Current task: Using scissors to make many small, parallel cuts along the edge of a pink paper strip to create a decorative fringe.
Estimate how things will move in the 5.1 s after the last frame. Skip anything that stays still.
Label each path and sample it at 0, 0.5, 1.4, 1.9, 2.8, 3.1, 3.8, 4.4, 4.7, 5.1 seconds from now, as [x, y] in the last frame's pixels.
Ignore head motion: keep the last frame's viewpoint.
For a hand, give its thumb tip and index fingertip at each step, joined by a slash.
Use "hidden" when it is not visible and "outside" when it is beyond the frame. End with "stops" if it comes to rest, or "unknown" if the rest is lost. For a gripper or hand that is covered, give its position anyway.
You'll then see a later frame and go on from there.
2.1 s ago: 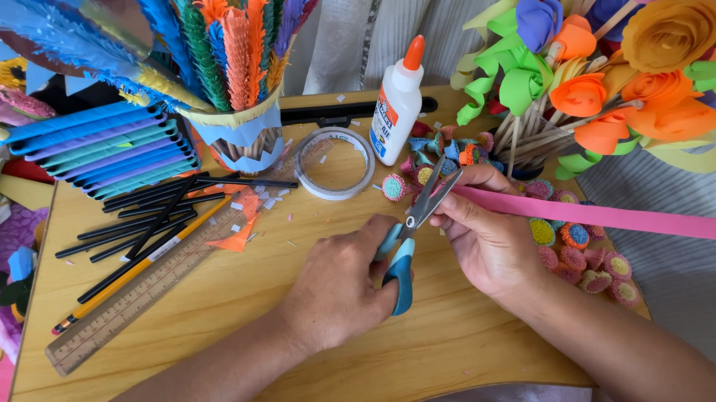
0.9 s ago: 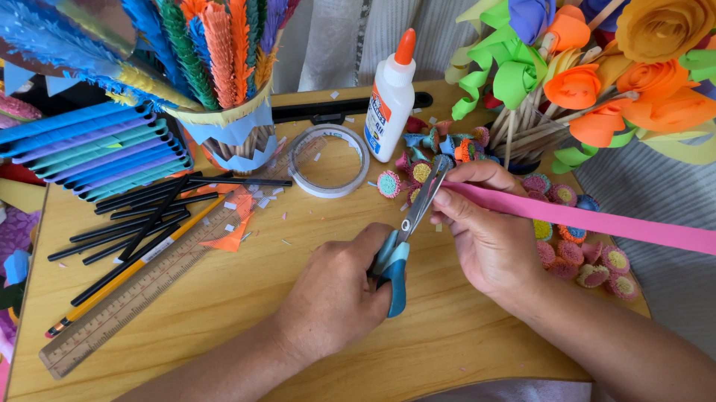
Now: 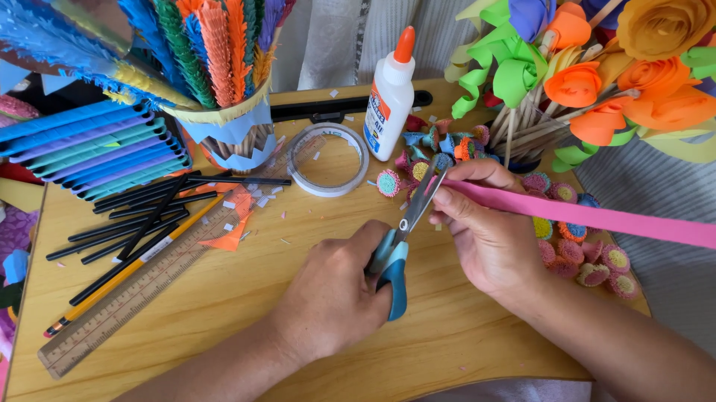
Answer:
pink paper strip: [580, 214] [577, 216] [571, 215] [571, 216] [568, 217] [568, 221] [568, 220] stops

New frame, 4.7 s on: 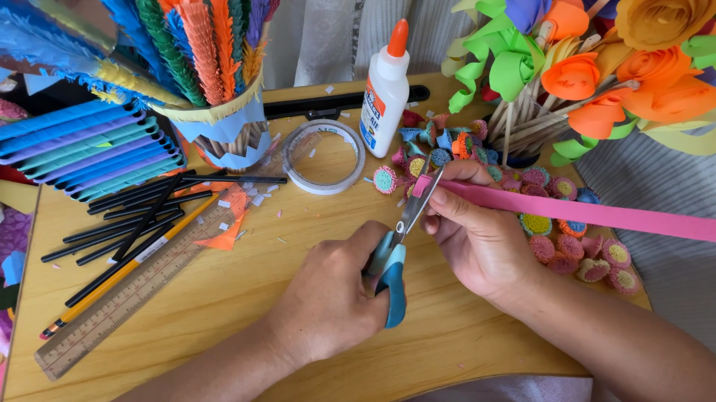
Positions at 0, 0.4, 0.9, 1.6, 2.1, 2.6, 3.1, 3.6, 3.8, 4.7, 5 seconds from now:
pink paper strip: [565, 210] [563, 211] [564, 217] [564, 215] [562, 219] [563, 227] [563, 227] [563, 227] [562, 221] [566, 228] [569, 225]

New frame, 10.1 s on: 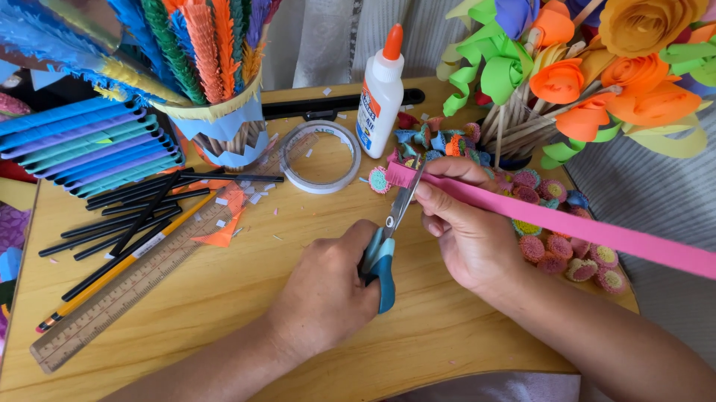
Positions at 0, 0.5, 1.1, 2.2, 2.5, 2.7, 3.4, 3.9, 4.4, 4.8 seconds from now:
pink paper strip: [552, 220] [550, 220] [548, 224] [545, 221] [542, 216] [542, 215] [543, 219] [542, 217] [539, 214] [538, 211]

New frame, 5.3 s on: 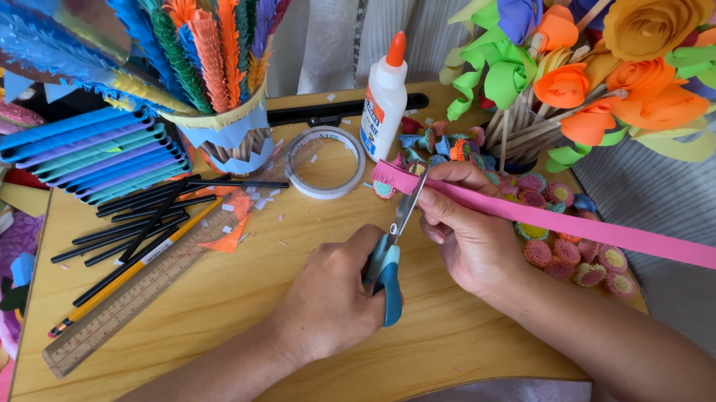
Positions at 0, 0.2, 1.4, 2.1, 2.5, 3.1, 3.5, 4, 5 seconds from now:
blue-handled scissors: [393, 230] [392, 228] [393, 227] [391, 230] [392, 230] [347, 362] outside outside [374, 398]
pink paper strip: [545, 220] [546, 221] [540, 220] [535, 212] [534, 207] [530, 285] outside outside [496, 390]
left hand: [373, 290]/[375, 271] [367, 286]/[371, 270] [368, 285]/[374, 268] [372, 290]/[372, 271] [369, 288]/[372, 270] outside/[344, 379] outside/[362, 400] outside outside
right hand: [422, 194]/[434, 184] [424, 190]/[434, 179] [425, 191]/[434, 178] [422, 194]/[431, 181] [429, 188]/[434, 173] [436, 279]/[436, 255] [397, 373]/[397, 363] [394, 357]/[394, 347] [391, 372]/[390, 354]

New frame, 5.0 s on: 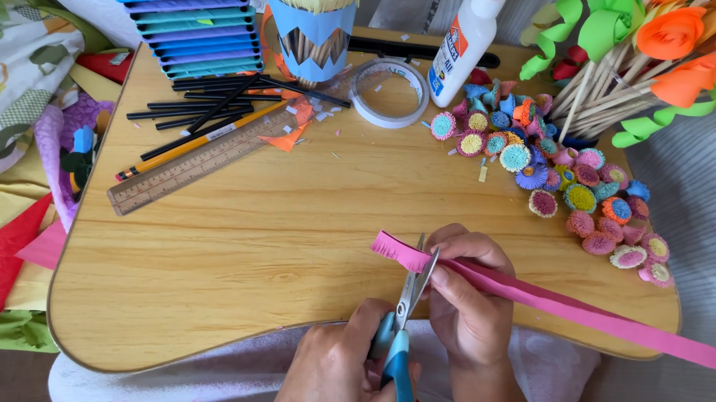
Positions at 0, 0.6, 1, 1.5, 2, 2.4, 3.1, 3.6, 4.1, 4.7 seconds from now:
pink paper strip: [543, 299] [536, 293] [529, 287] [522, 285] [527, 287] stops
left hand: [411, 372]/[396, 322] [412, 372]/[398, 321] [413, 372]/[399, 324] [409, 375]/[396, 327] [404, 372]/[395, 324] [402, 372]/[394, 328] [392, 370]/[392, 331] [383, 370]/[391, 335] [387, 377]/[394, 322] [400, 370]/[399, 327]

